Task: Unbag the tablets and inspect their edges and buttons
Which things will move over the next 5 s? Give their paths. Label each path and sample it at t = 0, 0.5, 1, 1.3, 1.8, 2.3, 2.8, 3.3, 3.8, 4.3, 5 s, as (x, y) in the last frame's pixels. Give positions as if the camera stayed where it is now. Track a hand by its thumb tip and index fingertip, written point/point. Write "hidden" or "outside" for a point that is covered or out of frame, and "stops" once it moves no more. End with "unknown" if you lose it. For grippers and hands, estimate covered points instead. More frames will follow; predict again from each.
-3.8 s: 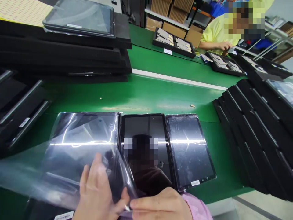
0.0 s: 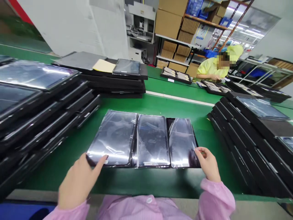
dark tablet with clear film: (114, 138) (114, 138) (112, 139) (113, 140) (121, 136) (165, 152) (153, 143) (150, 142) (154, 139) (164, 128) (159, 131)
dark tablet with clear film: (182, 142) (183, 143) (192, 140) (160, 141) (153, 142) (134, 143) (131, 148) (128, 148) (133, 144) (164, 118) (165, 132)
dark tablet with clear film: (152, 141) (152, 141) (152, 141) (152, 141) (152, 141) (152, 141) (147, 142) (140, 144) (131, 146) (165, 113) (170, 133)
left hand: (100, 152)/(88, 161) (91, 149)/(97, 146) (90, 137)/(102, 137) (97, 145)/(101, 139) (108, 142)/(112, 137) (139, 146)/(143, 137) (133, 121)/(134, 118) (141, 130)/(140, 132) (149, 127)/(141, 125) (145, 127)/(139, 120) (160, 88)/(161, 104)
right hand: (191, 148)/(194, 149) (188, 145)/(192, 147) (202, 142)/(214, 130) (171, 140)/(177, 131) (160, 141)/(163, 141) (172, 144)/(171, 135) (160, 135)/(162, 129) (160, 135)/(161, 140) (163, 127)/(165, 128) (166, 125)/(166, 129) (140, 157)/(163, 113)

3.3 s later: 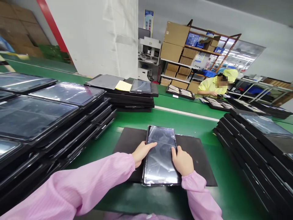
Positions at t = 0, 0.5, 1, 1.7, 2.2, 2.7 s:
dark tablet with clear film: (162, 155) (168, 153) (178, 141) (178, 143) (181, 141) (178, 142)
dark tablet with clear film: (145, 160) (151, 155) (178, 132) (183, 144) (185, 142) (182, 143)
dark tablet with clear film: (155, 156) (148, 157) (178, 127) (186, 145) (187, 145) (184, 145)
left hand: (157, 143)/(155, 144) (167, 139)/(159, 138) (162, 140)/(157, 133) (177, 107)/(175, 119) (178, 110)/(176, 120) (178, 111)/(175, 120)
right hand: (173, 148)/(174, 153) (176, 140)/(177, 142) (180, 138)/(179, 142) (165, 165)/(183, 127) (190, 175)/(186, 124) (190, 159)/(187, 129)

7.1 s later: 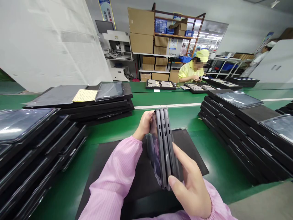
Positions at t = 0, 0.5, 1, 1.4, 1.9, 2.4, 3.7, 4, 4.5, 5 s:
dark tablet with clear film: (160, 148) (159, 151) (161, 154) (160, 157) (160, 165) (164, 166) (151, 141) (151, 139) stops
dark tablet with clear film: (166, 148) (165, 152) (165, 155) (166, 157) (166, 165) (171, 166) (155, 140) (155, 138) stops
dark tablet with clear film: (171, 148) (170, 151) (170, 154) (171, 156) (172, 164) (177, 166) (158, 138) (159, 137) stops
right hand: (167, 173)/(166, 138) (165, 172)/(165, 138) (170, 168)/(167, 144) (167, 170)/(167, 149) (164, 176)/(169, 159) (170, 169)/(174, 163) (156, 177)/(149, 148) (159, 181)/(151, 148) (161, 179)/(153, 153) (160, 180)/(152, 151)

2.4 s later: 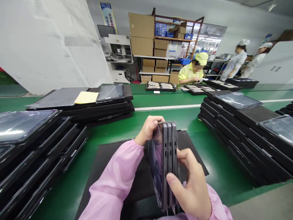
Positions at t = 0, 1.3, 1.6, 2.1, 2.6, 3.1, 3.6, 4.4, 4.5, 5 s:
dark tablet with clear film: (163, 166) (150, 141) (151, 140) (153, 138) (152, 139) (152, 143) (153, 142) (152, 144) stops
dark tablet with clear film: (170, 166) (154, 140) (155, 139) (156, 137) (156, 138) (156, 142) (157, 141) (155, 143) stops
dark tablet with clear film: (175, 166) (158, 139) (158, 138) (160, 136) (160, 137) (160, 141) (160, 140) (159, 141) stops
left hand: (159, 120)/(160, 128) (138, 100)/(142, 113) (139, 100)/(142, 112) (142, 100)/(140, 114) (141, 101)/(141, 114) (141, 101)/(141, 114) (142, 100)/(141, 114) (139, 105)/(141, 114) unknown
right hand: (169, 169)/(173, 163) (156, 178)/(149, 149) (159, 181)/(151, 149) (161, 180)/(152, 154) (159, 181)/(152, 152) (159, 203)/(151, 144) (163, 206)/(150, 146) (159, 208)/(151, 144) (158, 210)/(149, 145) (160, 206)/(150, 152)

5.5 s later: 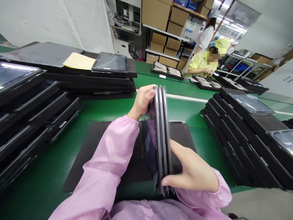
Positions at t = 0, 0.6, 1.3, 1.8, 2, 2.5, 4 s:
dark tablet with clear film: (157, 139) (154, 138) (152, 153) (153, 156) (153, 159) (155, 159) (151, 154)
dark tablet with clear film: (163, 139) (159, 138) (158, 153) (160, 156) (160, 159) (162, 159) (157, 154)
dark tablet with clear film: (167, 139) (164, 138) (164, 153) (165, 155) (166, 159) (167, 159) (163, 155)
left hand: (154, 89)/(151, 98) (150, 86)/(149, 97) (154, 97)/(162, 102) (156, 100)/(162, 104) (157, 105)/(163, 106) (155, 98)/(165, 108) (155, 96)/(166, 107)
right hand: (157, 186)/(153, 138) (162, 162)/(152, 136) (157, 161)/(168, 122) (151, 160)/(166, 121) (150, 163)/(167, 125) (148, 163)/(168, 127) (152, 153)/(172, 119)

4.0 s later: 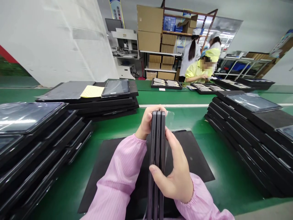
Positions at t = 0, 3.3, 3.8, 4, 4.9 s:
dark tablet with clear film: (152, 163) (171, 137) (171, 140) (171, 140) (168, 149)
dark tablet with clear film: (157, 163) (177, 137) (177, 140) (177, 140) (174, 149)
dark tablet with clear film: (163, 163) (182, 137) (182, 140) (183, 140) (179, 149)
right hand: (154, 162)/(166, 129) (182, 167)/(175, 126) (172, 178)/(170, 126) (169, 181)/(169, 126) (172, 168)/(172, 134)

